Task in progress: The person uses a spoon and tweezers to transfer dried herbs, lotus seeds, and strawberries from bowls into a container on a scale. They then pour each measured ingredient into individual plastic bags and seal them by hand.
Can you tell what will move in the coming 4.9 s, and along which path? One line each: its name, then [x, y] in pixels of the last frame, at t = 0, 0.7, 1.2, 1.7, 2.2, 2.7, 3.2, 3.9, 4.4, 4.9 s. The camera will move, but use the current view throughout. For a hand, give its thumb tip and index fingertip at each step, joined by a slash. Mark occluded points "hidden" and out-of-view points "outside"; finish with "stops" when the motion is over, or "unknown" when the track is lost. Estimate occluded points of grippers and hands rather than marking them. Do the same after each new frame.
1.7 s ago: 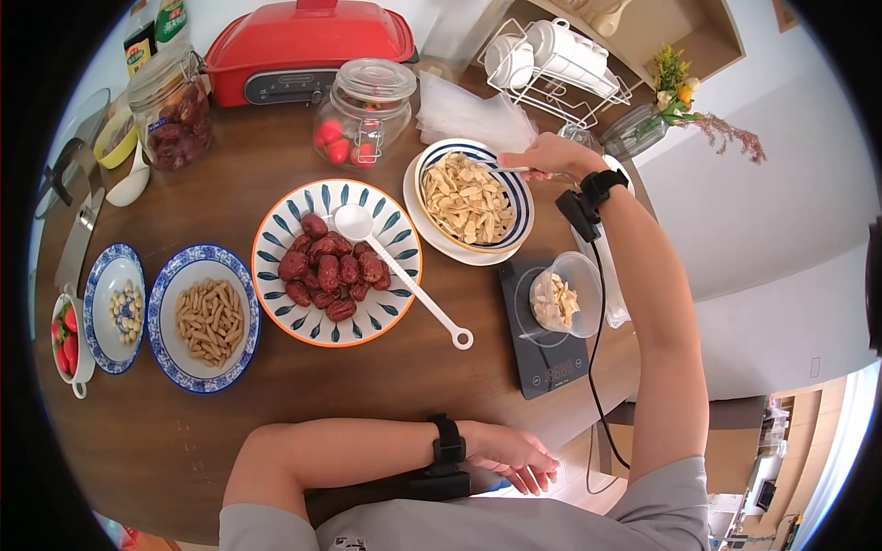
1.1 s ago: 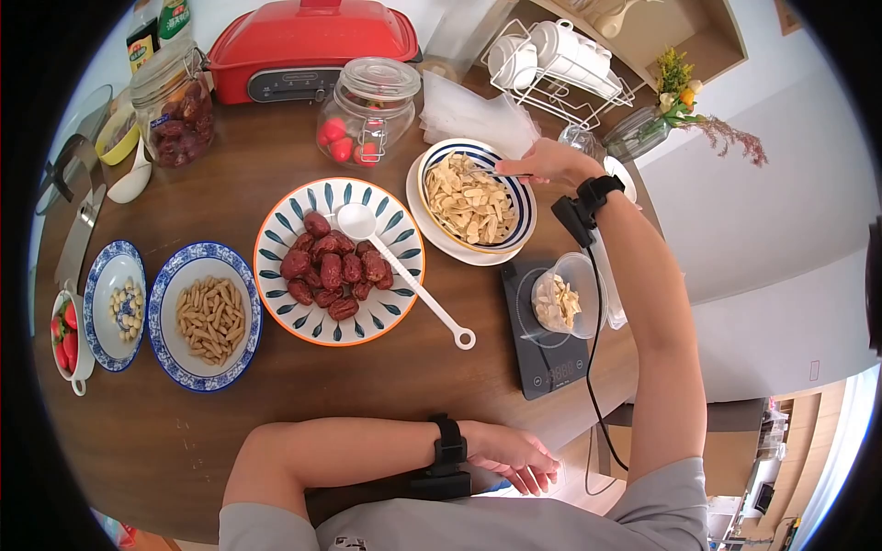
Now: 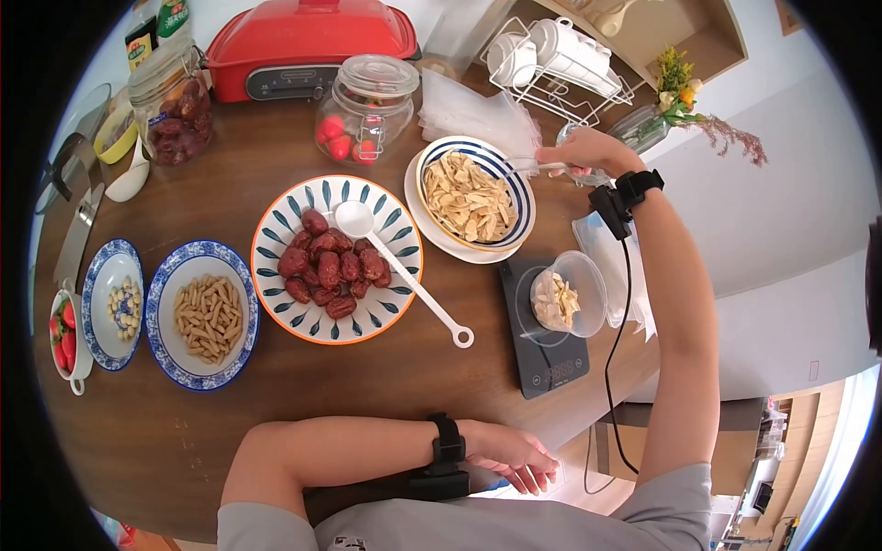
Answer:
metal tweezers: [543, 167] [531, 174] [504, 174] [507, 177] [511, 176] [525, 172] [618, 237] [611, 213] [487, 169] [508, 189]
right hand: [533, 156]/[564, 175] [509, 168]/[541, 184] [493, 174]/[526, 184] [495, 173]/[525, 188] [499, 173]/[533, 188] [519, 168]/[552, 184] [614, 232]/[635, 251] [609, 215]/[618, 231] [504, 189]/[509, 172] [528, 200]/[529, 183]

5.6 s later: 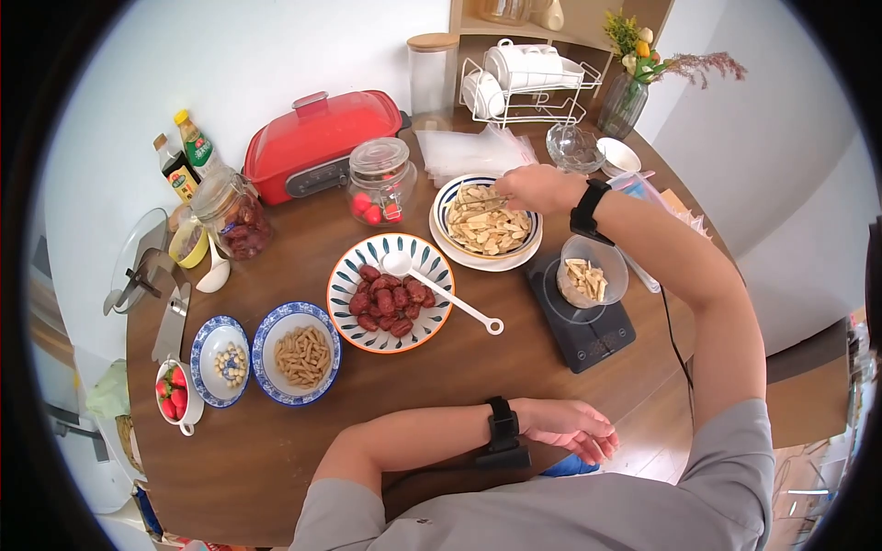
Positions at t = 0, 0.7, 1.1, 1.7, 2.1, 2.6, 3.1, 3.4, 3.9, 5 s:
clear zip bag: hidden hidden hidden hidden hidden [676, 238] [717, 187] [681, 304] [589, 433] [557, 417]
left hand: [614, 428]/[614, 446] [616, 432]/[615, 449] [611, 537]/[648, 512] outside/[668, 541] [547, 519]/[606, 481] [471, 485]/[508, 443] [493, 465]/[529, 424] [581, 424]/[658, 401] [546, 493]/[538, 487] [568, 454]/[578, 361]
right hand: [510, 209]/[507, 197] [513, 198]/[513, 187] [635, 123]/[646, 128] [678, 218]/[667, 212] [668, 232]/[676, 227] [692, 212]/[697, 213] [747, 213]/[746, 211] [720, 368]/[729, 368] [626, 472]/[642, 445] [631, 263]/[636, 286]

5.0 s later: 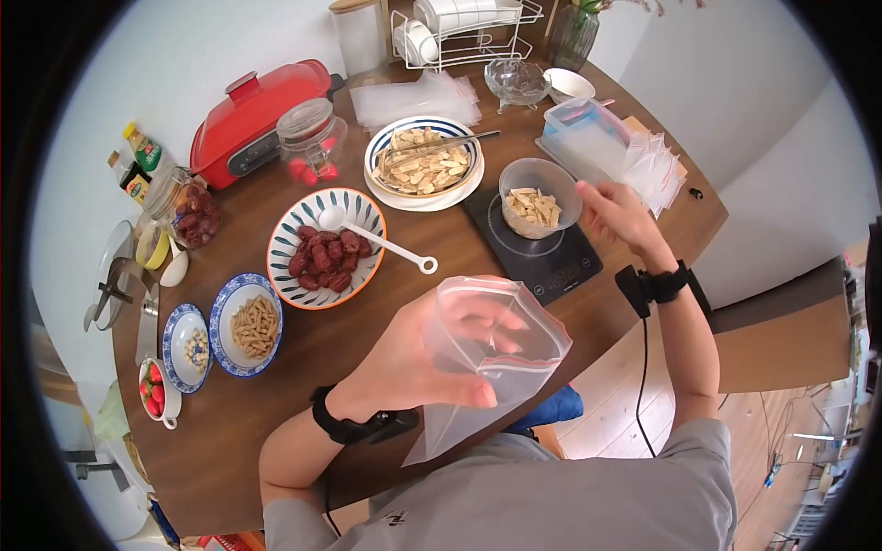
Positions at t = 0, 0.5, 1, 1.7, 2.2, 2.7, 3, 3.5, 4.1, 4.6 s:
round clear plastic container: [539, 197] [534, 194] [481, 231] [525, 191] [540, 193] [533, 199] stops
clear zip bag: [482, 358] [472, 349] [460, 357] [472, 338] [469, 321] [457, 319] [481, 311] [496, 287] [542, 279] [512, 269]
portion of dried herb slices: [532, 208] [521, 199] [454, 266] [436, 356] [447, 329] [434, 338] [433, 345] [485, 354] [502, 349] [488, 357]
left hand: [496, 403]/[507, 290] [492, 365]/[489, 286] [476, 360]/[468, 260] [491, 383]/[466, 254] [492, 378]/[465, 260] [496, 380]/[455, 276] [495, 406]/[402, 227] [473, 335]/[469, 305] [501, 362]/[501, 317] [477, 340]/[492, 318]
right hand: [582, 183]/[593, 210] [586, 175]/[606, 212] [565, 275]/[603, 288] [595, 187]/[625, 225] [574, 184]/[581, 213] [510, 351]/[519, 287] [498, 334]/[492, 321] [539, 314]/[534, 300] [572, 308]/[606, 292] [603, 289]/[642, 271]

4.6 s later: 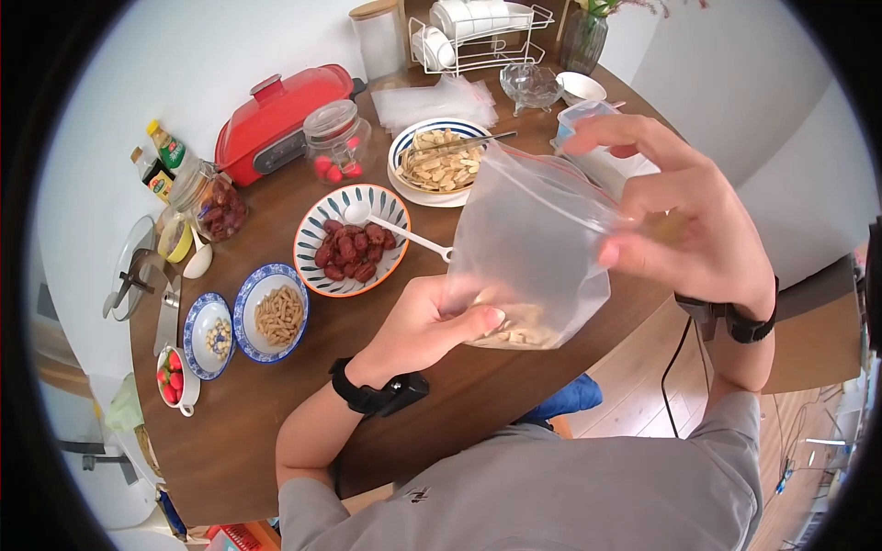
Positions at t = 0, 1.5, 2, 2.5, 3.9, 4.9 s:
clear zip bag: [531, 248] [522, 269] [504, 320] [494, 338] [528, 399] [530, 373]
portion of dried herb slices: [510, 326] [513, 348] [500, 366] hidden hidden hidden
left hand: [498, 318]/[512, 299] [494, 311]/[503, 304] [470, 301]/[482, 291] [468, 330]/[479, 328] [456, 425]/[471, 398] [461, 389]/[472, 360]
right hand: [612, 257]/[646, 243] [537, 289]/[538, 292] [534, 312]/[522, 316] [534, 330]/[540, 336] [562, 414]/[597, 390] [562, 383]/[596, 373]

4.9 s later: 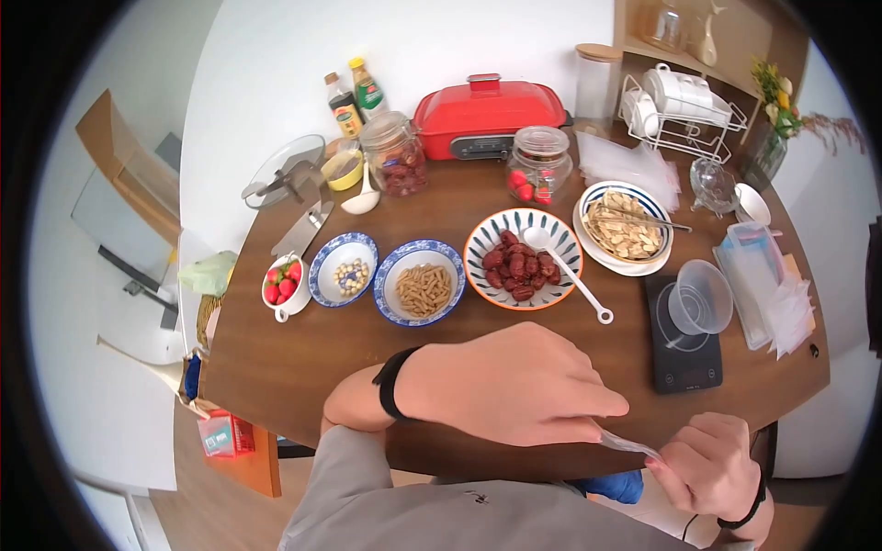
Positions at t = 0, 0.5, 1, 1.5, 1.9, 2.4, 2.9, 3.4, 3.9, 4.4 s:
clear zip bag: [623, 445] [531, 267] [455, 136] [462, 146] [468, 140] stops
long white plastic spoon: [571, 274] [571, 274] [571, 274] [571, 274] [571, 274] [571, 274] [571, 274] [571, 274] [571, 274] [583, 260]
portion of dried herb slices: hidden [537, 339] [452, 164] [465, 176] [469, 165] stops
left hand: [589, 432]/[608, 414] [496, 197]/[507, 184] [443, 103]/[446, 102] [441, 102]/[446, 104] [451, 99]/[455, 100] [458, 101]/[453, 91] [456, 107]/[451, 76] [496, 132]/[500, 100] [614, 483]/[638, 482] [616, 438]/[626, 453]
right hand: [650, 463]/[677, 466] [643, 453]/[663, 450] [644, 455]/[655, 457] [645, 456]/[651, 457] [644, 454]/[651, 456] [645, 452]/[650, 454] [641, 451]/[647, 452] [644, 446]/[660, 451] [597, 332]/[620, 280] [622, 281]/[622, 274]

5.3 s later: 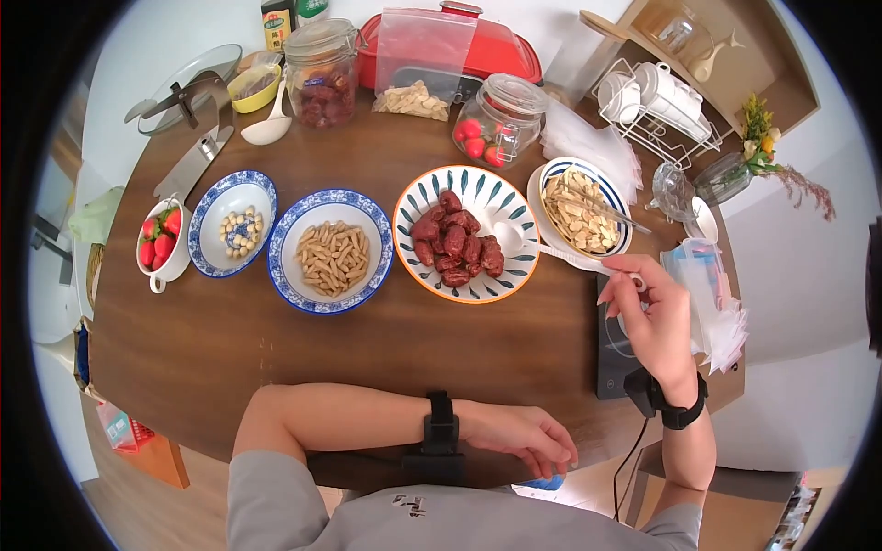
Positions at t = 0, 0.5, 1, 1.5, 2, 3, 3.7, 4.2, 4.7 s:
long white plastic spoon: [568, 258] [554, 218] [533, 242] [618, 262] [691, 338] [551, 282] [603, 284] [694, 339] [641, 316]
dried red date: hidden hidden [458, 233] [543, 229] [650, 305] hidden hidden hidden hidden
dried red date: hidden hidden hidden hidden hidden hidden [517, 252] [656, 301] hidden
right hand: [614, 279]/[604, 267] [600, 219]/[585, 218] [588, 242]/[571, 245] [679, 285]/[656, 278] [727, 361]/[716, 353] [591, 302]/[574, 287] [673, 305]/[645, 296] [723, 367]/[713, 356] [684, 359]/[676, 337]

